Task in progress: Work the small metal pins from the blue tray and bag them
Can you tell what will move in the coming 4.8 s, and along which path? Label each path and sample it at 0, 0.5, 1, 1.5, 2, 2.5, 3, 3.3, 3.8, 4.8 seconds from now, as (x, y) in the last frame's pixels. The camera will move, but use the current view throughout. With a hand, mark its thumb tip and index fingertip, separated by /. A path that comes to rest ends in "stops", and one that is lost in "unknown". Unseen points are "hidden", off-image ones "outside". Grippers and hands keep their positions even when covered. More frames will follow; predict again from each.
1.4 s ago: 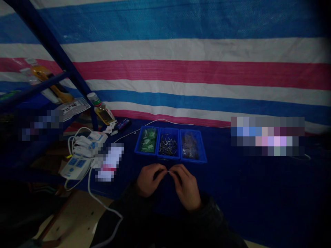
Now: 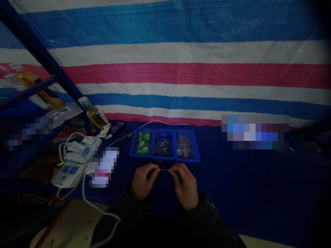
small metal pin: (164, 170) (160, 162) (162, 168) (166, 172) stops
left hand: (159, 169)/(160, 173) (156, 166)/(158, 162) (158, 169)/(159, 170) (163, 173)/(165, 175) (162, 173)/(165, 174) (161, 172)/(164, 175) stops
right hand: (174, 171)/(170, 173) (171, 159)/(168, 154) (169, 172)/(166, 167) (171, 173)/(166, 174) (169, 173)/(163, 173) (171, 172)/(167, 174) (170, 172)/(166, 174) (169, 172)/(165, 175) (169, 172)/(166, 175) (174, 172)/(169, 174)

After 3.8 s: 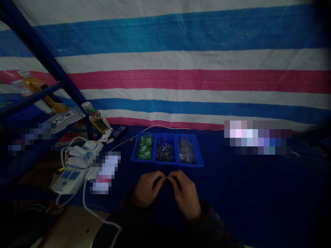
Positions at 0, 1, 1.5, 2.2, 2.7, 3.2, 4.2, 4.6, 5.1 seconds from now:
small metal pin: (167, 177) (168, 176) (168, 178) (168, 179) (168, 180) (167, 166) hidden hidden hidden
blue plastic tray: (189, 150) (189, 150) (189, 150) (189, 150) (189, 150) (189, 150) (193, 157) (195, 160) (195, 160)
bunch of small clear bags: (187, 151) (187, 151) (187, 151) (187, 151) (187, 151) (187, 151) (190, 156) (192, 159) (192, 160)
left hand: (164, 179)/(166, 182) (164, 178)/(165, 182) (165, 180)/(166, 183) (166, 181)/(168, 182) (166, 182)/(169, 183) (163, 169)/(164, 171) (180, 147)/(181, 135) (183, 149)/(184, 138) (185, 150)/(186, 138)
right hand: (172, 178)/(168, 180) (177, 177)/(172, 180) (174, 178)/(171, 182) (171, 179)/(167, 181) (171, 178)/(172, 187) (181, 176)/(178, 177) (185, 189)/(189, 170) (184, 195)/(191, 175) (182, 199)/(190, 177)

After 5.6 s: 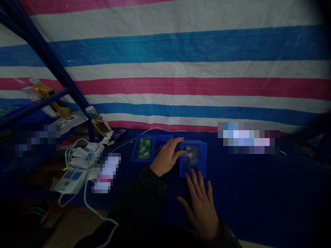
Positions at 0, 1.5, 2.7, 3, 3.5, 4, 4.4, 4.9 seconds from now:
blue plastic tray: (193, 158) (191, 150) (187, 149) (185, 151) stops
bunch of small clear bags: (191, 159) (191, 180) (184, 181) (183, 183) (179, 189) (174, 189) (174, 189) (173, 185)
left hand: (184, 152)/(186, 142) (185, 148)/(185, 143) (180, 142)/(182, 135) (183, 162)/(181, 158) (181, 163)/(180, 163) (166, 164)/(170, 160) (171, 212)/(171, 186) (165, 195)/(164, 180)
right hand: (180, 195)/(186, 176) (177, 187)/(178, 177) (185, 179)/(197, 160) (185, 183)/(197, 163) (172, 193)/(176, 174) (166, 194)/(167, 178) (192, 192)/(190, 187) (175, 205)/(175, 195)

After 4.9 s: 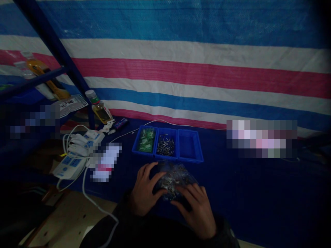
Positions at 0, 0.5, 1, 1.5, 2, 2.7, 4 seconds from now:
left hand: (165, 189)/(165, 174) (163, 187)/(163, 187) (169, 175)/(169, 179) (172, 181)/(172, 183) (172, 181)/(171, 182) (171, 180)/(170, 182) (162, 173)/(165, 185)
right hand: (174, 199)/(175, 189) (175, 189)/(174, 189) (177, 183)/(176, 181) (178, 181)/(179, 180) (177, 183)/(177, 181) (176, 183)/(176, 179) (179, 185)/(173, 181)

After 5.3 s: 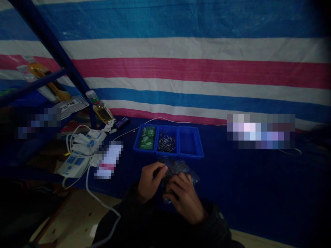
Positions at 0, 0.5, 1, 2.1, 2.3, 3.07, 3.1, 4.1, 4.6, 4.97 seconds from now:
small clear plastic bag: (169, 170) (176, 177) (175, 175) (173, 172) (172, 173) (172, 174) (172, 174) (172, 170) (185, 178) (187, 136)
left hand: (167, 169)/(168, 173) (176, 181)/(175, 179) (175, 179)/(173, 180) (171, 175)/(170, 177) (171, 174)/(170, 177) (171, 176)/(168, 179) (170, 176)/(168, 177) (168, 172)/(165, 170) (163, 166)/(163, 167) (160, 164)/(161, 163)
right hand: (165, 192)/(167, 194) (182, 178)/(181, 181) (180, 177)/(177, 179) (176, 175)/(173, 178) (175, 175)/(173, 177) (176, 178)/(175, 174) (177, 178)/(175, 175) (177, 174)/(174, 174) (190, 179)/(183, 179) (189, 169)/(185, 162)

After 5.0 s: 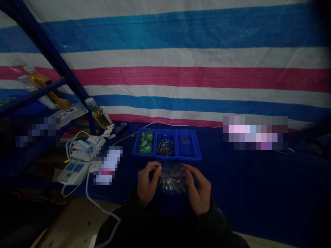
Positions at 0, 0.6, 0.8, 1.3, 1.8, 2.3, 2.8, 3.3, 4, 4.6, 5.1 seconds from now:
left hand: (159, 168)/(160, 167) (159, 172)/(164, 162) (160, 171)/(164, 165) (166, 173)/(168, 173) (171, 177)/(172, 179) (172, 177)/(172, 179) (172, 177)/(172, 178) (171, 176)/(171, 178) (171, 177)/(171, 180) (169, 176)/(168, 177) (165, 173)/(172, 170)
right hand: (188, 173)/(183, 165) (185, 173)/(180, 171) (185, 173)/(180, 171) (174, 176)/(172, 172) (177, 177)/(174, 179) (177, 177)/(174, 179) (176, 177)/(174, 178) (175, 178)/(173, 180) (176, 179)/(173, 183) (176, 178)/(177, 175) (177, 179)/(173, 173)

